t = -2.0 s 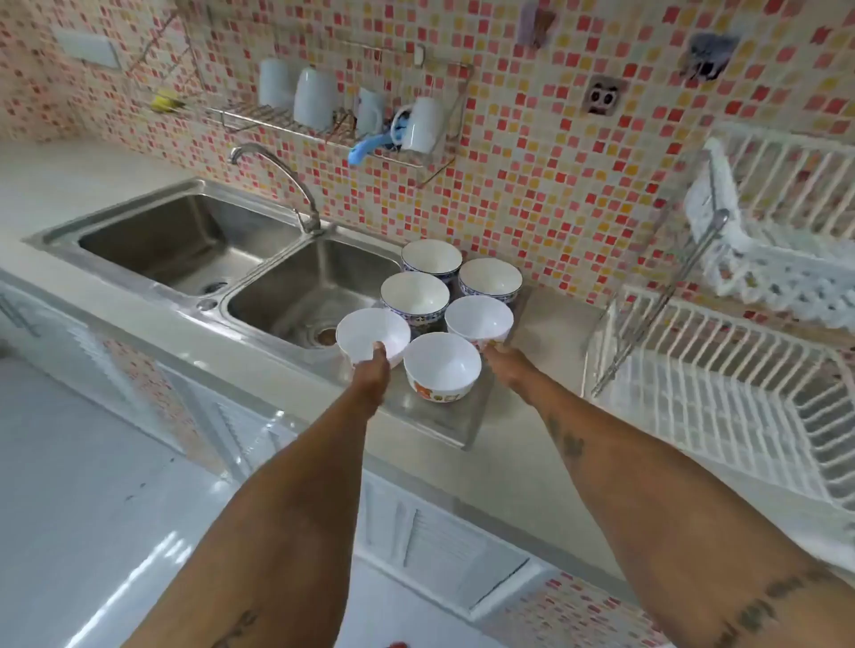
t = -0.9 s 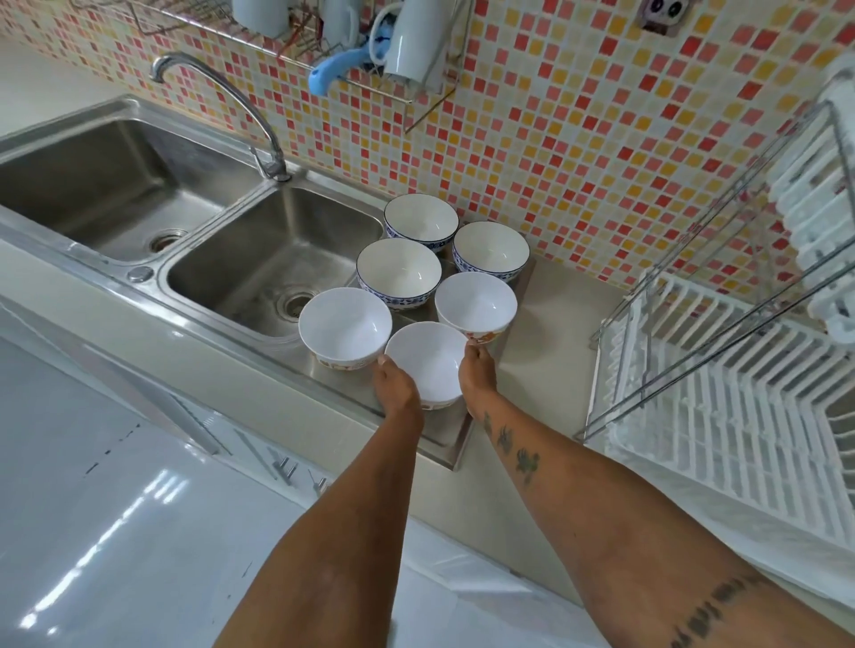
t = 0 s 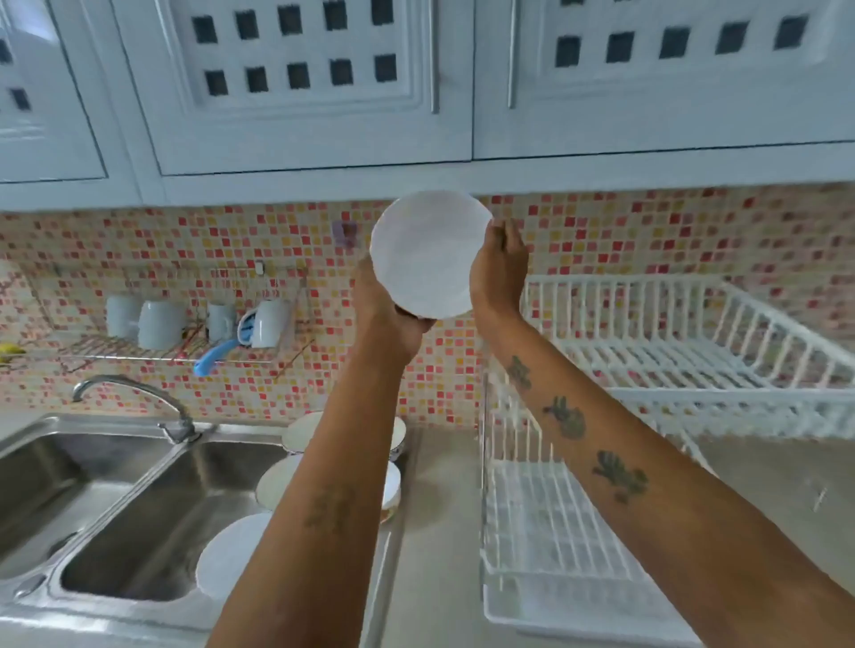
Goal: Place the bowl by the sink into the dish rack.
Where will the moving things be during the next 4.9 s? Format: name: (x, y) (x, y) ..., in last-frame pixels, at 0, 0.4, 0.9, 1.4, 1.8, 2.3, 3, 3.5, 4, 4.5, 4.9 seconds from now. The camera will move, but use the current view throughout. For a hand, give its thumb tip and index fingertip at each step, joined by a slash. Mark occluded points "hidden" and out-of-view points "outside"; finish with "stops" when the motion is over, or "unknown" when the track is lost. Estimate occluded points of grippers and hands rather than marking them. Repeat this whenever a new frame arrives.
white bowl with orange cartoon print: (432, 254) (640, 249) (726, 320) (726, 365) (712, 362) (690, 367) stops
white bowl with green cartoon print: (232, 556) (232, 556) (232, 556) (232, 556) (232, 556) (232, 556) (232, 556) (245, 556) (256, 558) (246, 507) (318, 329)
left hand: (391, 247)/(414, 239) (605, 224)/(617, 243) (761, 356)/(715, 298) (739, 389)/(719, 332) (750, 374)/(699, 331) (438, 268)/(452, 301) (155, 449)/(181, 482) (213, 526)/(220, 534) (208, 545)/(228, 550) (194, 494)/(212, 492) (256, 302)/(280, 307)
right hand: (497, 229)/(479, 243) (716, 228)/(689, 233) (738, 282)/(732, 301) (726, 334)/(718, 334) (748, 309)/(740, 304) (475, 244)/(460, 246) (240, 469)/(236, 478) (282, 542)/(283, 530) (281, 550)/(281, 531) (284, 500)/(282, 484) (368, 330)/(362, 302)

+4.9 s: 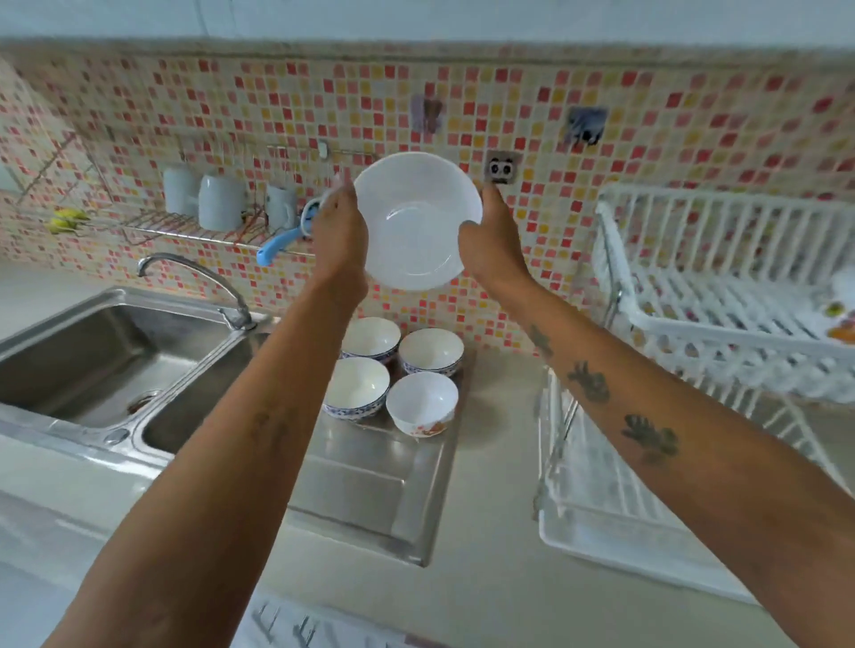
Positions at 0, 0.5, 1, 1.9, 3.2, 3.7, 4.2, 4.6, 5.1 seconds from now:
white bowl with green cartoon print: (415, 220) (789, 155) outside outside outside stops
white bowl with bear print and lettering: (422, 404) (422, 404) (422, 404) (422, 404) (422, 404) (422, 404) (419, 400) (420, 403) (425, 347)
left hand: (343, 179)/(368, 190) (788, 107)/(826, 131) outside outside (567, 167)/(561, 183) (382, 364)/(378, 375) (407, 407)/(407, 418) (406, 422)/(405, 413) (409, 378)/(413, 359)
right hand: (470, 230)/(464, 194) outside outside outside (634, 103)/(627, 124) (403, 316)/(403, 330) (441, 386)/(437, 388) (446, 397)/(442, 386) (460, 339)/(456, 316)

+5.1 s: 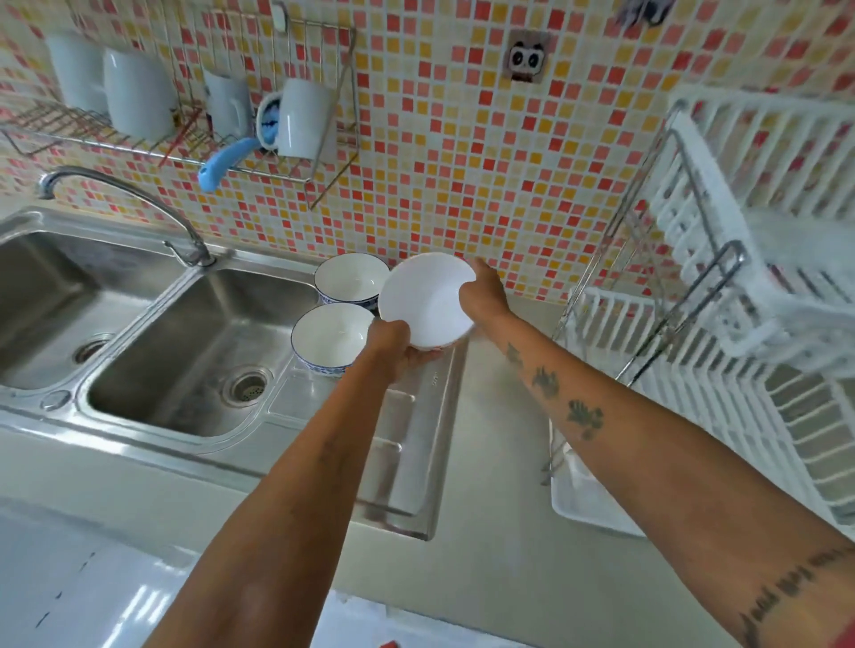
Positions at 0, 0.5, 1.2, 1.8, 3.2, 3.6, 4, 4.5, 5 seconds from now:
white bowl with bear print and lettering: (427, 301) outside outside outside outside outside stops
left hand: (408, 339)/(411, 312) (603, 110)/(598, 63) outside outside outside outside (368, 132)/(386, 162) (261, 311)/(269, 333) (307, 347)/(305, 336)
right hand: (470, 291)/(464, 261) outside outside outside outside outside (430, 128)/(418, 108) (349, 308)/(353, 311) (364, 337)/(366, 320)

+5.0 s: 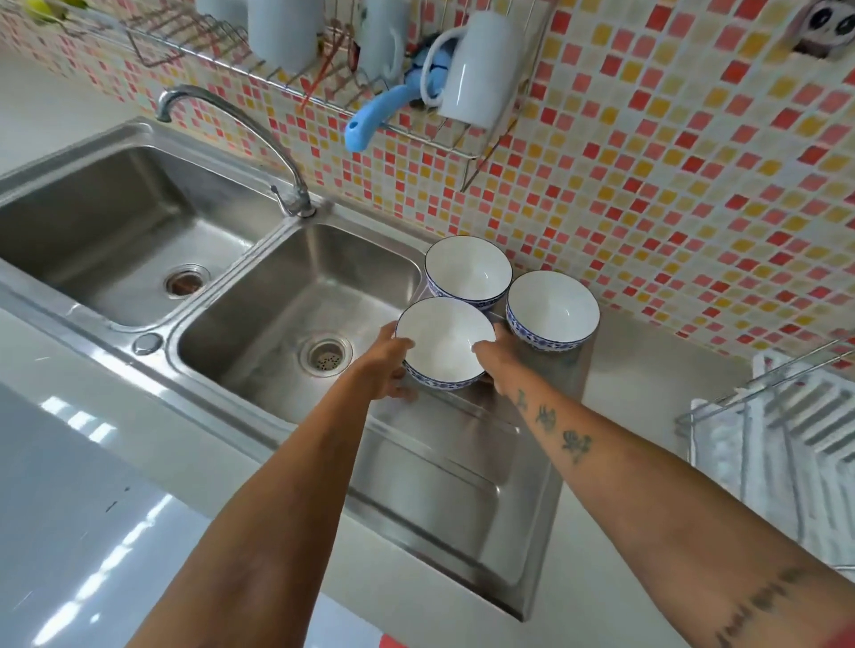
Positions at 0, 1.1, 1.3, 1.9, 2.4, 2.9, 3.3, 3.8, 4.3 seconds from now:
blue floral patterned bowl: (445, 343) (637, 216) outside hidden outside outside outside outside outside
left hand: (412, 348)/(409, 331) (549, 138)/(619, 167) outside unknown
right hand: (476, 348)/(478, 324) (785, 228)/(781, 144) outside unknown

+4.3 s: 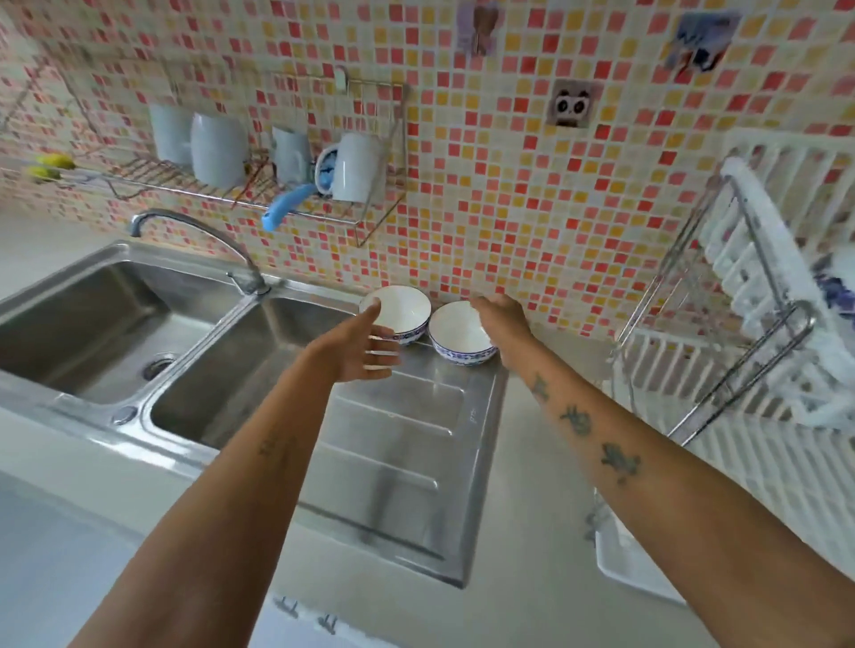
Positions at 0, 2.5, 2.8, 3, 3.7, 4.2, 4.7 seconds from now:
blue floral patterned bowl: (462, 331) outside outside outside outside outside outside
right hand: (470, 296)/(469, 307) outside unknown

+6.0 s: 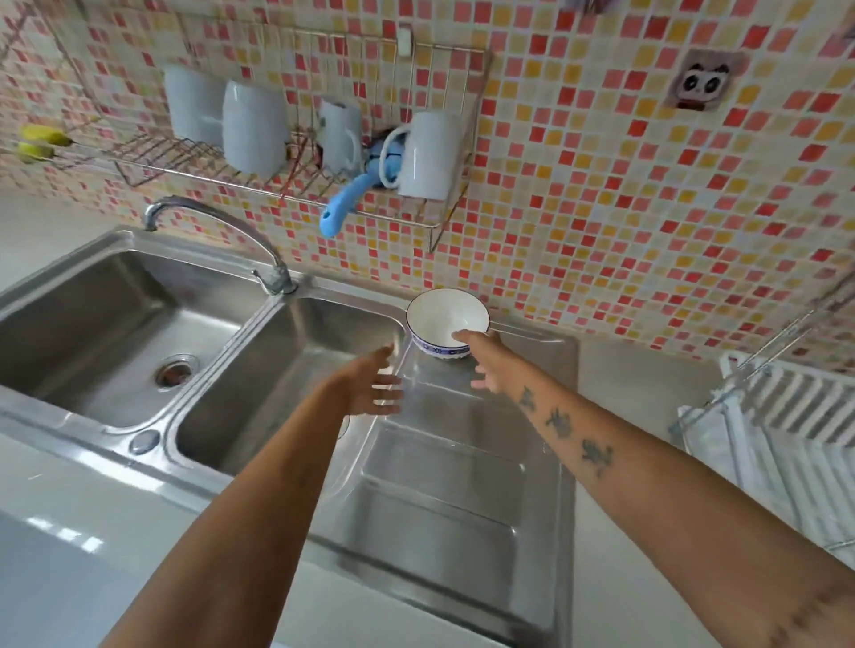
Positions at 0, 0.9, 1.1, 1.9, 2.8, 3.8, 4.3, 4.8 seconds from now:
blue patterned bowl with dark rim: (448, 322) (448, 324) (447, 334) outside hidden outside outside outside
left hand: (398, 351)/(399, 376) (435, 355)/(425, 339) (437, 373)/(426, 346) (811, 215)/(781, 229) unknown
right hand: (451, 333)/(476, 335) (466, 350)/(467, 337) (471, 359)/(474, 341) outside unknown

